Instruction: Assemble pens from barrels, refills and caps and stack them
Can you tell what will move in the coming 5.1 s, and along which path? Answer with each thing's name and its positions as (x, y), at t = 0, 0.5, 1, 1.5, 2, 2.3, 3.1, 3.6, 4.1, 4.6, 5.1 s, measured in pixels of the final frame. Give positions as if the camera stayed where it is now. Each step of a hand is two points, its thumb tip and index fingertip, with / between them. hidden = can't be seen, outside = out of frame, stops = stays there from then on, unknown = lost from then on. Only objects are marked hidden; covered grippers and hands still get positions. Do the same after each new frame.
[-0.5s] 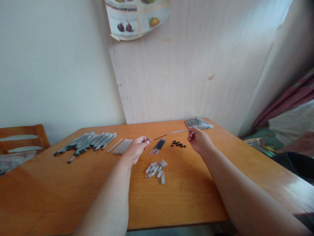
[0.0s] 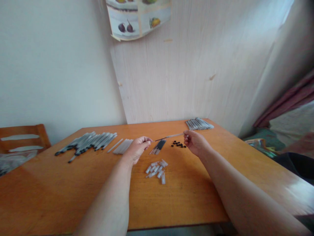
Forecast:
translucent pen barrel: (176, 135) (161, 141) (160, 139) (154, 138) (146, 140) (148, 141) (155, 141) (160, 145) (161, 146) stops
small black end cap: hidden hidden hidden hidden (185, 146) (185, 145) (176, 137) (171, 139) (170, 142) stops
left hand: (151, 144)/(152, 142) (151, 139)/(148, 137) (150, 136)/(149, 133) (155, 137)/(156, 138) (150, 135)/(150, 136) (151, 137)/(152, 136) (159, 143)/(162, 141) (163, 147)/(166, 146) (163, 148)/(167, 146) stops
right hand: (184, 132)/(187, 134) (171, 144)/(172, 144) (169, 148)/(167, 148) (170, 143)/(168, 143) (187, 144)/(184, 143) (187, 147)/(186, 147) (177, 140)/(178, 139) (173, 142)/(173, 141) (173, 144)/(171, 143) stops

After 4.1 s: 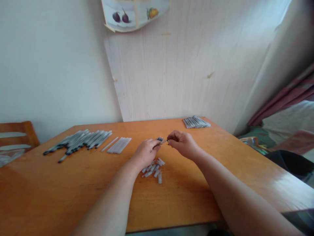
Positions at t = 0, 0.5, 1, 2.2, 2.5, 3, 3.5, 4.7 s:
right hand: (170, 142)/(168, 141) (170, 143)/(168, 143) (170, 143)/(168, 143) (170, 145)/(168, 145) (168, 143)/(170, 147) stops

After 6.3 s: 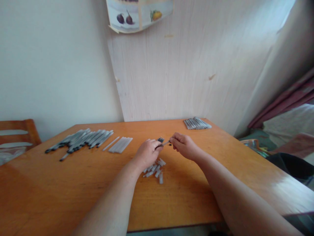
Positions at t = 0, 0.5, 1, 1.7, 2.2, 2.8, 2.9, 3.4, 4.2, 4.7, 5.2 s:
translucent pen barrel: (161, 144) (162, 144) (162, 145) (162, 144) (170, 139) (175, 136) (177, 135) (179, 135) (177, 136) stops
translucent pen tip cap: hidden hidden hidden hidden hidden hidden hidden (151, 163) (151, 160) (155, 146) (158, 144)
left hand: (162, 148)/(164, 148) (162, 148)/(164, 149) (163, 149)/(163, 150) (164, 148)/(163, 150) (152, 139)/(152, 139) (149, 142)/(150, 143) (150, 144)/(151, 144) (154, 154)/(153, 154) (155, 163)/(154, 163) (157, 147)/(156, 148) (159, 147)/(157, 147)
right hand: (171, 140)/(173, 145) (172, 138)/(173, 144) (170, 139)/(173, 145) (169, 137)/(172, 144) (178, 130)/(180, 138) (185, 128)/(185, 136) (186, 127)/(186, 135) stops

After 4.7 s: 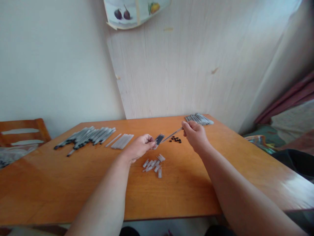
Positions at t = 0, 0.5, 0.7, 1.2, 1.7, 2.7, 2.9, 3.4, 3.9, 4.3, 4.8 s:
translucent pen barrel: (174, 133) (174, 131) (172, 132) (161, 133) (157, 138) (156, 138) (156, 138) (156, 137) (158, 134) (159, 131) (169, 128)
small black end cap: hidden hidden hidden hidden hidden hidden hidden hidden hidden (171, 129) (175, 120)
translucent pen tip cap: (154, 142) (157, 141) (157, 140) (146, 133) (146, 133) (148, 133) (148, 133) (148, 133) (146, 133) (147, 134) (162, 138)
left hand: (156, 144)/(155, 144) (157, 143)/(156, 143) (158, 144)/(156, 143) (149, 133)/(146, 134) (146, 129)/(148, 130) (148, 128)/(150, 131) (148, 129)/(150, 131) (149, 129)/(151, 130) (147, 130)/(146, 132) (147, 131)/(145, 133) (163, 140)/(163, 139)
right hand: (184, 123)/(184, 131) (185, 122)/(185, 131) (183, 122)/(184, 132) (173, 129)/(174, 136) (160, 143)/(160, 146) (160, 142)/(158, 146) (160, 142)/(158, 146) (160, 142)/(160, 145) (171, 129)/(169, 133) (174, 134)/(171, 132) (170, 130)/(170, 134)

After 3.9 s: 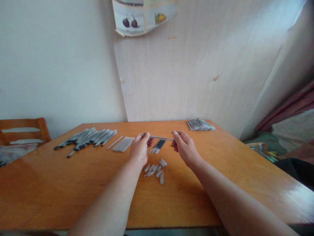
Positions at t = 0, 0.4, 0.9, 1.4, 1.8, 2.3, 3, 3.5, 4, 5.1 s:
translucent pen barrel: (161, 138) (162, 135) (172, 133) (151, 132) (152, 132) (159, 130) (183, 122) (203, 122) (200, 122) (199, 122)
small black end cap: hidden (174, 133) (179, 124) (142, 122) (143, 123) (150, 122) (178, 114) (196, 116) hidden hidden
translucent pen tip cap: (149, 137) (149, 137) (165, 143) (161, 142) (161, 141) (168, 138) hidden hidden hidden hidden
left hand: (150, 134)/(149, 135) (150, 135)/(148, 136) (166, 145)/(166, 143) (160, 139)/(159, 140) (161, 140)/(159, 140) (152, 135)/(151, 138) (146, 137)/(145, 143) stops
right hand: (175, 133)/(172, 137) (177, 139)/(174, 137) (173, 135)/(173, 138) (163, 144)/(165, 145) (163, 144)/(162, 145) (170, 140)/(170, 143) (190, 130)/(191, 134) (207, 129)/(207, 132) (204, 127)/(204, 129) (201, 126)/(202, 127)

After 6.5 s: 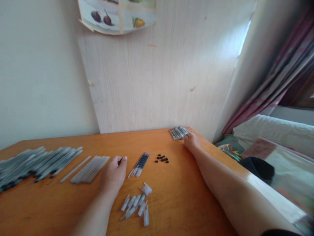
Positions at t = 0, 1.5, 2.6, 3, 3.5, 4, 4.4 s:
left hand: (126, 158)/(125, 164) (126, 157)/(125, 164) (126, 159)/(126, 163) (127, 160)/(126, 165) (116, 161)/(115, 163) (104, 169)/(105, 165) (102, 171)/(104, 166)
right hand: (187, 136)/(186, 139) (188, 140)/(184, 140) (178, 150)/(176, 147) (175, 150)/(172, 147) stops

